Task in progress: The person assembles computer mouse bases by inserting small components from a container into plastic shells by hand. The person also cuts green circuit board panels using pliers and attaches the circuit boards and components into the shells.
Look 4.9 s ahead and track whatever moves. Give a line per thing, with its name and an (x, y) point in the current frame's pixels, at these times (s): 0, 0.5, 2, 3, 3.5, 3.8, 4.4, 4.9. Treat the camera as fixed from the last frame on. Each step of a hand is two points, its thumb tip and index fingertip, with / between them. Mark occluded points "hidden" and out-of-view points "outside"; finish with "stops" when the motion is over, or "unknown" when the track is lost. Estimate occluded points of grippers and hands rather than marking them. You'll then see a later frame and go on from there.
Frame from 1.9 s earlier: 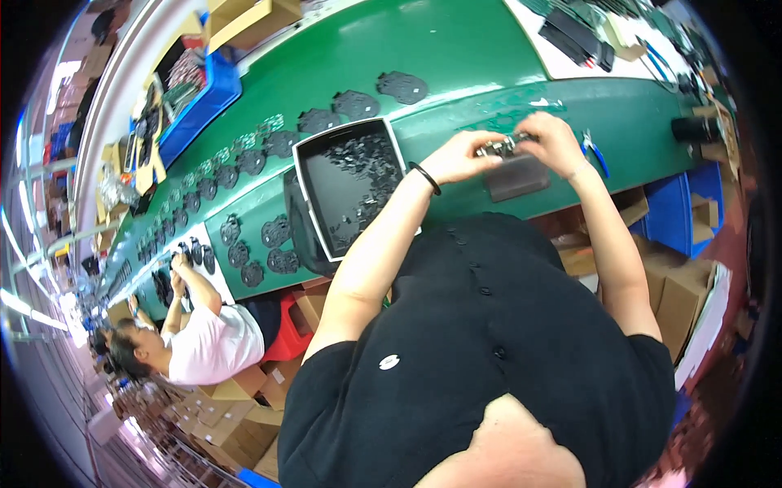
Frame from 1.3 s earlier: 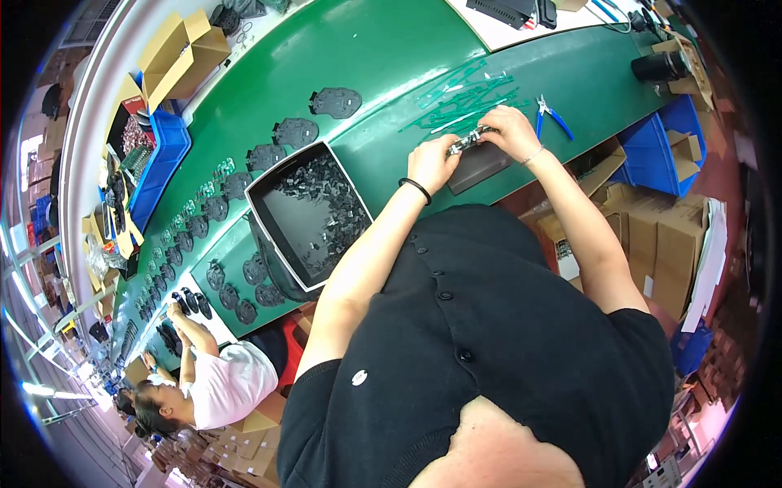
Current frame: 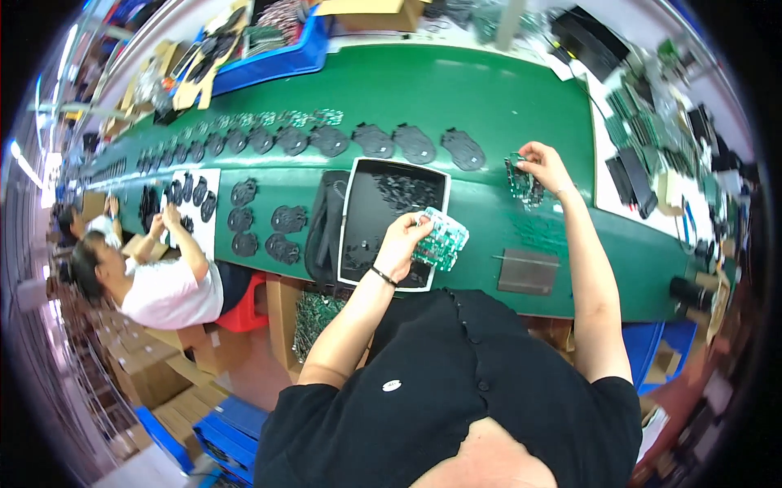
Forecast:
green circuit board: (528, 195) (386, 111) (352, 110) stops
green circuit board: (520, 178) (386, 108) (395, 110) stops
green circuit board: (446, 231) (409, 234) (427, 166) (446, 113) stops
green circuit board: (436, 253) (403, 256) (415, 222) (500, 131) (489, 125) stops
black plastic mouse base shell: (282, 249) (282, 249) (282, 249) (282, 249) (282, 249) (283, 253) (280, 260) (362, 234)
left hand: (431, 224)/(430, 222) (393, 234)/(392, 231) (403, 201)/(399, 193) (381, 201)/(390, 198) (294, 280)/(303, 283) (296, 247)/(313, 260) (286, 275)/(285, 280) (344, 239)/(338, 221)
right hand: (518, 165)/(520, 155) (376, 103)/(369, 98) (439, 157)/(429, 150) (509, 146)/(506, 123) (461, 183)/(459, 180) (424, 254)/(425, 246) (414, 241)/(412, 238) (463, 216)/(447, 213)

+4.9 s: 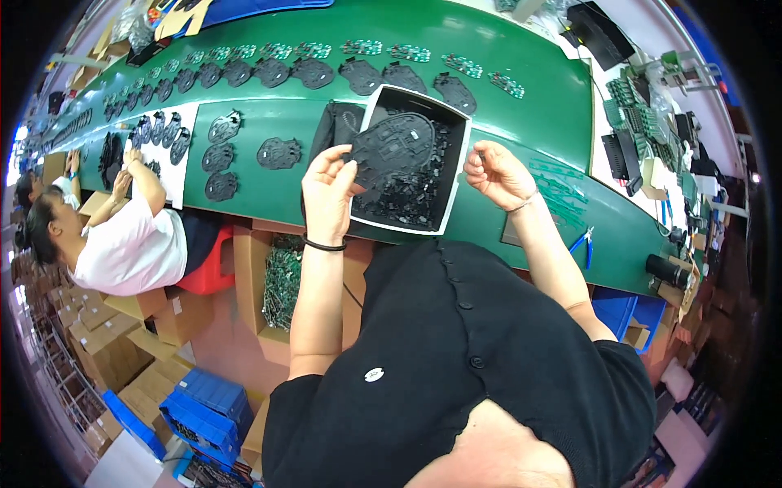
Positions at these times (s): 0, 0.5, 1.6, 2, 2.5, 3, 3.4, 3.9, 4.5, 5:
black plastic mouse base shell: (393, 149) (466, 158) (486, 162) (496, 108) (473, 91) stops
black plastic mouse base shell: (279, 152) (279, 152) (279, 152) (279, 152) (277, 157) (283, 156) (280, 154) (278, 155) (280, 138) (397, 139)
left hand: (354, 164)/(347, 145) (415, 158)/(414, 139) (447, 152)/(445, 136) (308, 141)/(302, 139) (287, 153)/(302, 175) (289, 167)/(282, 184) (291, 167)/(278, 179) (279, 164)/(274, 182) (266, 153)/(256, 158) (386, 148)/(370, 133)
right hand: (492, 151)/(474, 147) (519, 156)/(512, 147) (508, 154)/(507, 155) (514, 116)/(513, 116) (471, 115)/(469, 114) (426, 198)/(424, 191) (426, 193)/(425, 189) (437, 180)/(432, 177) (464, 147)/(446, 147) (494, 158)/(487, 152)

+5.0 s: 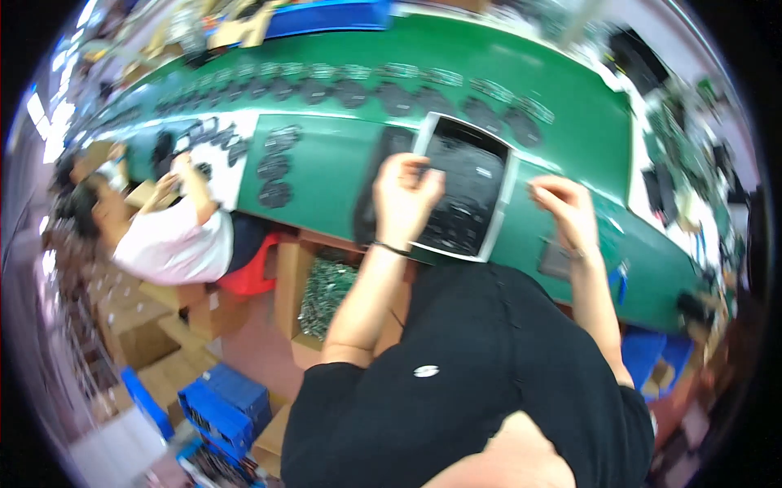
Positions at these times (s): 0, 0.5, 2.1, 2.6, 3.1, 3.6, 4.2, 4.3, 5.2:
black plastic mouse base shell: (450, 168) (485, 181) (576, 151) (559, 149) (553, 140) stops
black plastic mouse base shell: (275, 194) (275, 194) (275, 194) (275, 194) (281, 190) (290, 204) (343, 178) (390, 170) (508, 193)
left hand: (439, 175)/(426, 160) (467, 181)/(454, 160) (613, 350)/(639, 332) (315, 173)/(329, 178) (285, 187)/(305, 199) (292, 209)/(301, 224) (330, 197)/(325, 191) (366, 188)/(358, 178) (490, 204)/(481, 183)
right hand: (538, 193)/(532, 186) (545, 173)/(545, 171) (596, 159)/(596, 157) (578, 150)/(578, 150) (472, 233)/(473, 223) (473, 212)/(473, 211) (504, 182)/(490, 181) (511, 181)/(499, 178) (514, 181)/(520, 168)

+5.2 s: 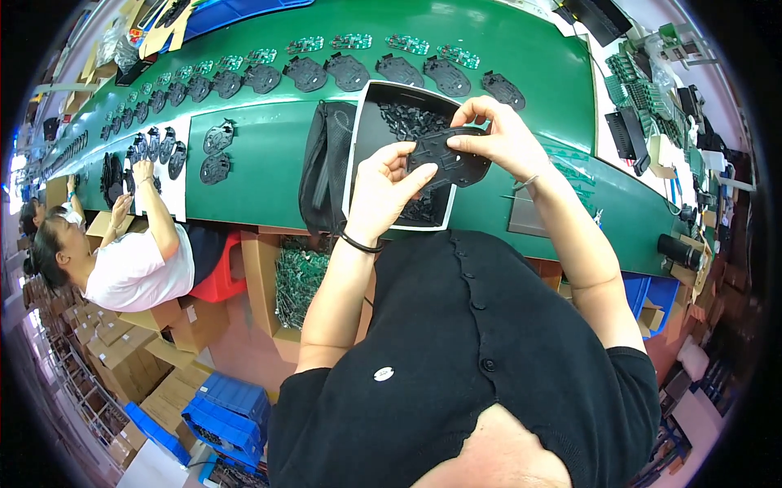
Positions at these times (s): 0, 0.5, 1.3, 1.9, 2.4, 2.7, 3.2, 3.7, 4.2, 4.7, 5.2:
black plastic mouse base shell: (450, 156) (454, 148) (536, 104) (522, 94) stops
black plastic mouse base shell: (215, 168) (215, 168) (215, 168) (215, 168) (215, 168) (219, 170) (236, 174) (238, 183) (249, 177) (273, 148) (390, 152)
left hand: (432, 170)/(419, 148) (427, 159)/(415, 139) (298, 159)/(305, 158) (231, 163)/(251, 170) (232, 173)/(248, 187) (236, 168)/(243, 180) (254, 179)/(250, 195) (250, 188)/(244, 204) (258, 195)/(253, 198) (273, 177)/(270, 179) (379, 183)/(373, 179)
right hand: (456, 140)/(462, 125) (487, 129)/(490, 132) (552, 116)/(551, 118) (436, 174)/(438, 168) (425, 192)/(424, 186) (425, 193)/(417, 188) (416, 184)/(414, 186) (418, 153)/(410, 156) (422, 155)/(413, 156) (406, 149)/(406, 147) (409, 138)/(412, 126)

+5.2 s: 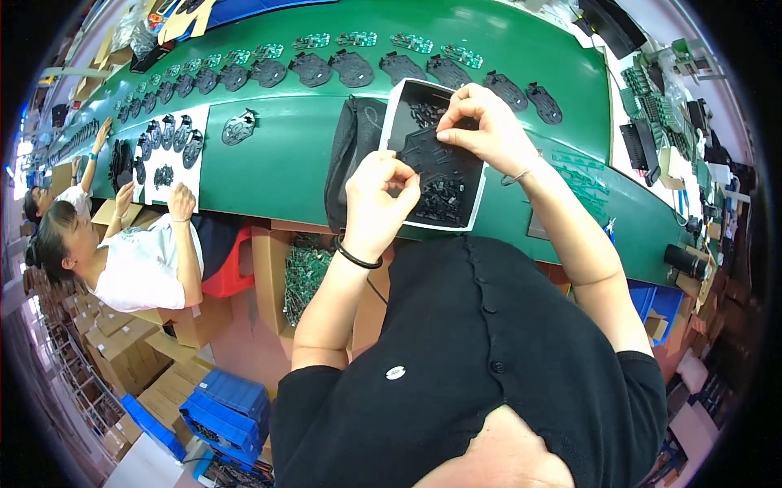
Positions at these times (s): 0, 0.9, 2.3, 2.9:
black plastic mouse base shell: (437, 149) (481, 125) (567, 118) (574, 112)
black plastic mouse base shell: (240, 127) (240, 127) (280, 149) (310, 139)
left hand: (414, 181)/(409, 176) (381, 106)/(374, 98) (291, 160)/(276, 183) (304, 161)/(300, 160)
right hand: (445, 138)/(449, 127) (513, 116)/(510, 115) (581, 130)/(583, 128) (443, 195)/(442, 195)

